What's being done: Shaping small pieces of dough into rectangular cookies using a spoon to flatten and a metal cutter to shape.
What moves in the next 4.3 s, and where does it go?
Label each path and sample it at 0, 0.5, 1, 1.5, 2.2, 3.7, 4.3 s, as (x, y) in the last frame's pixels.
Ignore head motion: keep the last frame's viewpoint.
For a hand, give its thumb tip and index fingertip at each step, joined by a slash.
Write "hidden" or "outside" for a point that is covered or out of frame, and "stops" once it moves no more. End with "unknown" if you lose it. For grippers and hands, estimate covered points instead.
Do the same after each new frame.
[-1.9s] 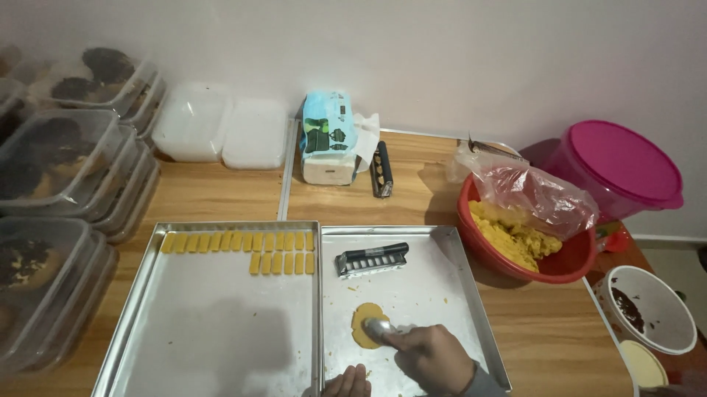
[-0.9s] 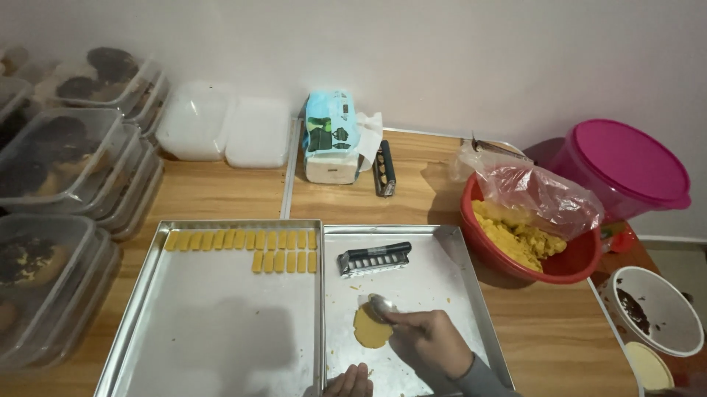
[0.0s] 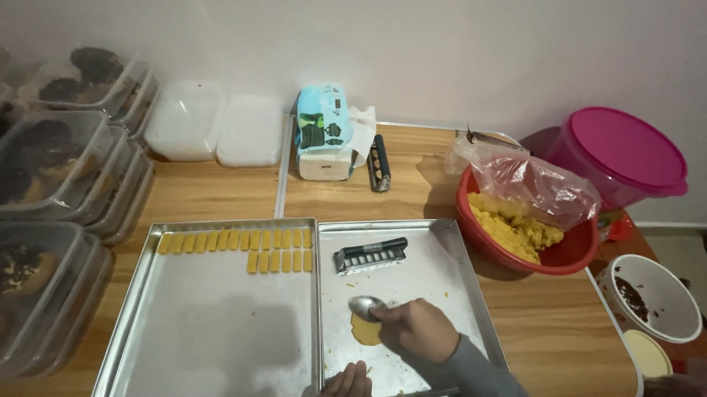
metal spoon: (370, 308) (369, 310) (376, 301) (375, 306) (374, 320) (374, 331) (403, 318)
right hand: (386, 330)/(371, 315) (378, 326)/(364, 318) (390, 323)/(374, 306) (389, 324)/(371, 310) (383, 335)/(364, 330) (388, 351)/(371, 338) (431, 340)/(399, 311)

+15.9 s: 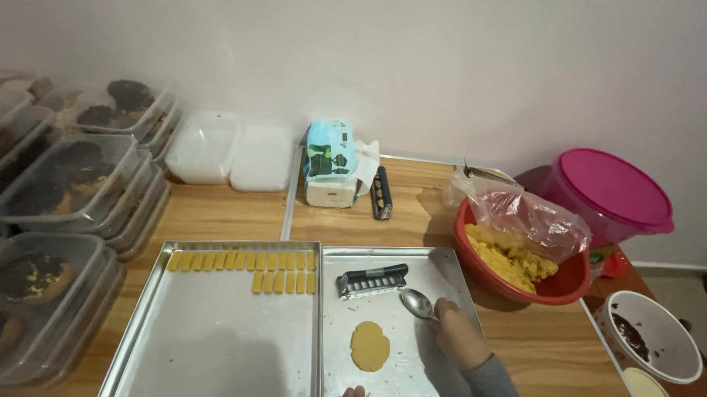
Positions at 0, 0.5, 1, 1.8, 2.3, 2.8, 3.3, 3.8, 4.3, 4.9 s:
metal spoon: (422, 308) (397, 281) stops
metal cookie cutter with black handle: (371, 280) (371, 280) (369, 287) (368, 314) stops
right hand: (434, 320)/(437, 321) (417, 298)/(418, 276) (395, 279)/(368, 273) (383, 316)/(364, 309) (381, 313)/(364, 308) (381, 313)/(364, 309) (382, 312)/(365, 309) (382, 314)/(365, 311) (390, 284)/(367, 263) (354, 287)/(357, 270)

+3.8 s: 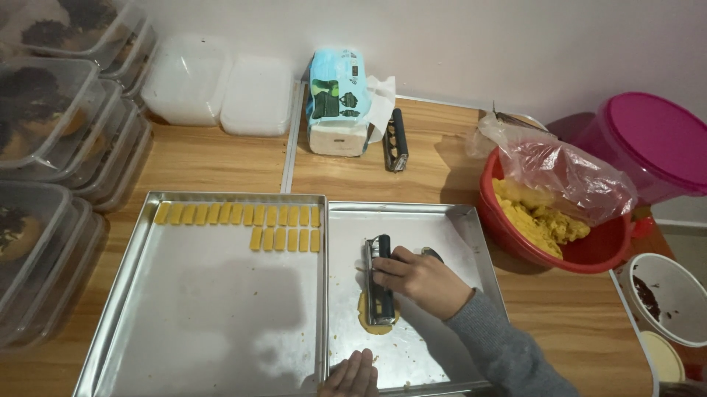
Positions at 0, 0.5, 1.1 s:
right hand: (395, 280)/(376, 277) (407, 251)/(381, 228) (365, 253)/(368, 232)

